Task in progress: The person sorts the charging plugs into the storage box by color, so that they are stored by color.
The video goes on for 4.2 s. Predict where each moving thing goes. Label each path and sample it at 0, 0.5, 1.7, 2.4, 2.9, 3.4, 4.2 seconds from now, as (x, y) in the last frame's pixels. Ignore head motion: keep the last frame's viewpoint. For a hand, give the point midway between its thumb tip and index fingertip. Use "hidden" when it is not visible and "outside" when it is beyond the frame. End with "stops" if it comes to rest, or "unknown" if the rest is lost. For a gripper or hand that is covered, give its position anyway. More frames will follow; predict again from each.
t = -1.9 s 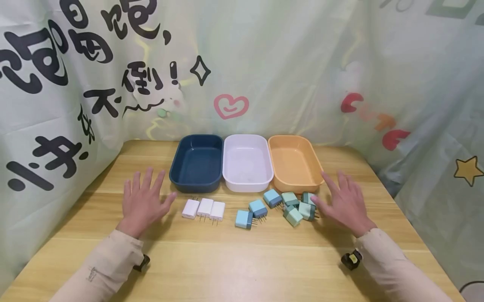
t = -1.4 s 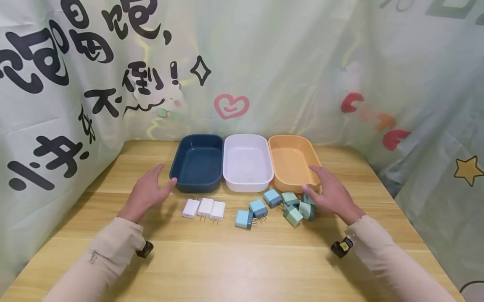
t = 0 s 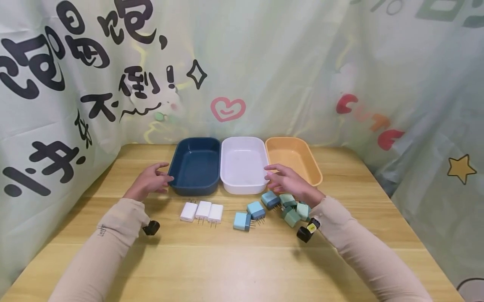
right hand: (271, 171) (259, 174) (232, 190) (222, 198) (217, 210) (218, 218) (217, 211)

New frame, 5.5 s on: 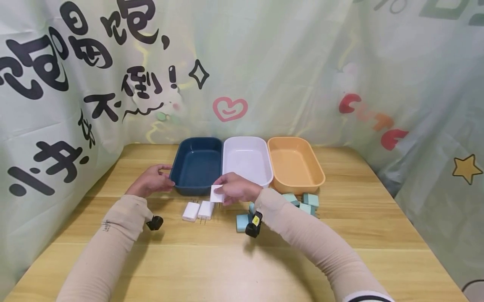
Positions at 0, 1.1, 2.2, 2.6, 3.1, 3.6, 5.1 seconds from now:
white charging plug: (217, 194) (212, 174) (205, 165) (205, 165) (202, 171) stops
right hand: (217, 192) (214, 170) (211, 158) (213, 157) (213, 156) (212, 157) (209, 184)

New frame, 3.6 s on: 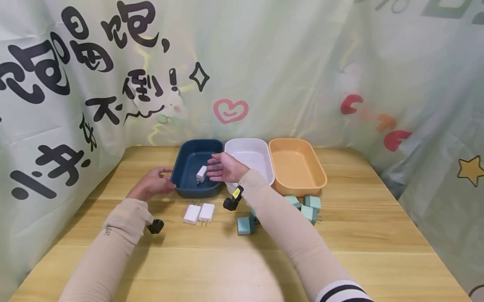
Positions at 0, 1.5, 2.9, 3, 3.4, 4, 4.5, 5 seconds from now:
white charging plug: (206, 212) (206, 212) (206, 213) (206, 213) (207, 214) (209, 211) (207, 207) (205, 202)
right hand: (213, 159) (210, 186) (209, 211) (210, 213) (210, 216) (209, 212) (207, 207) (205, 202)

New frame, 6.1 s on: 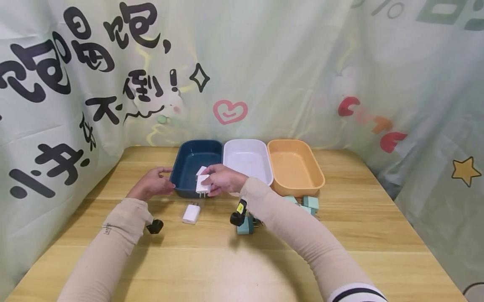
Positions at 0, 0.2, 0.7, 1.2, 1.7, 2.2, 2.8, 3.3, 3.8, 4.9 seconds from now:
white charging plug: (203, 184) (203, 181) (204, 177) (204, 172) (208, 169) (211, 167) (211, 173) stops
right hand: (204, 182) (205, 178) (206, 172) (209, 161) (214, 156) (215, 154) (217, 154) (217, 158) (209, 170) (193, 199)

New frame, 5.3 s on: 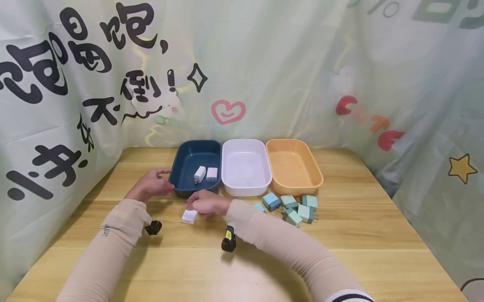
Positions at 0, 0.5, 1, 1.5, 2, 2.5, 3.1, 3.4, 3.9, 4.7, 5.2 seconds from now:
white charging plug: (189, 216) (190, 220) (191, 221) (191, 214) (188, 207) (188, 198) (190, 186) (191, 181) (192, 176) (191, 173) (185, 175)
right hand: (189, 207) (195, 217) (196, 220) (193, 212) (191, 207) (190, 196) (193, 182) (194, 178) (196, 170) (198, 163) (198, 164)

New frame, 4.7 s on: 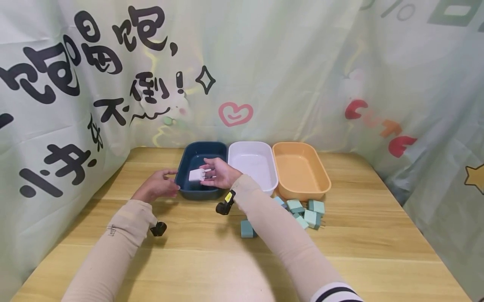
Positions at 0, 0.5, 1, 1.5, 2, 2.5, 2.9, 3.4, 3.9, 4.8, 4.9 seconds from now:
right hand: (205, 165) (204, 166) (210, 166) (221, 168) (231, 179) (241, 196) (247, 213) (244, 225) (247, 233) stops

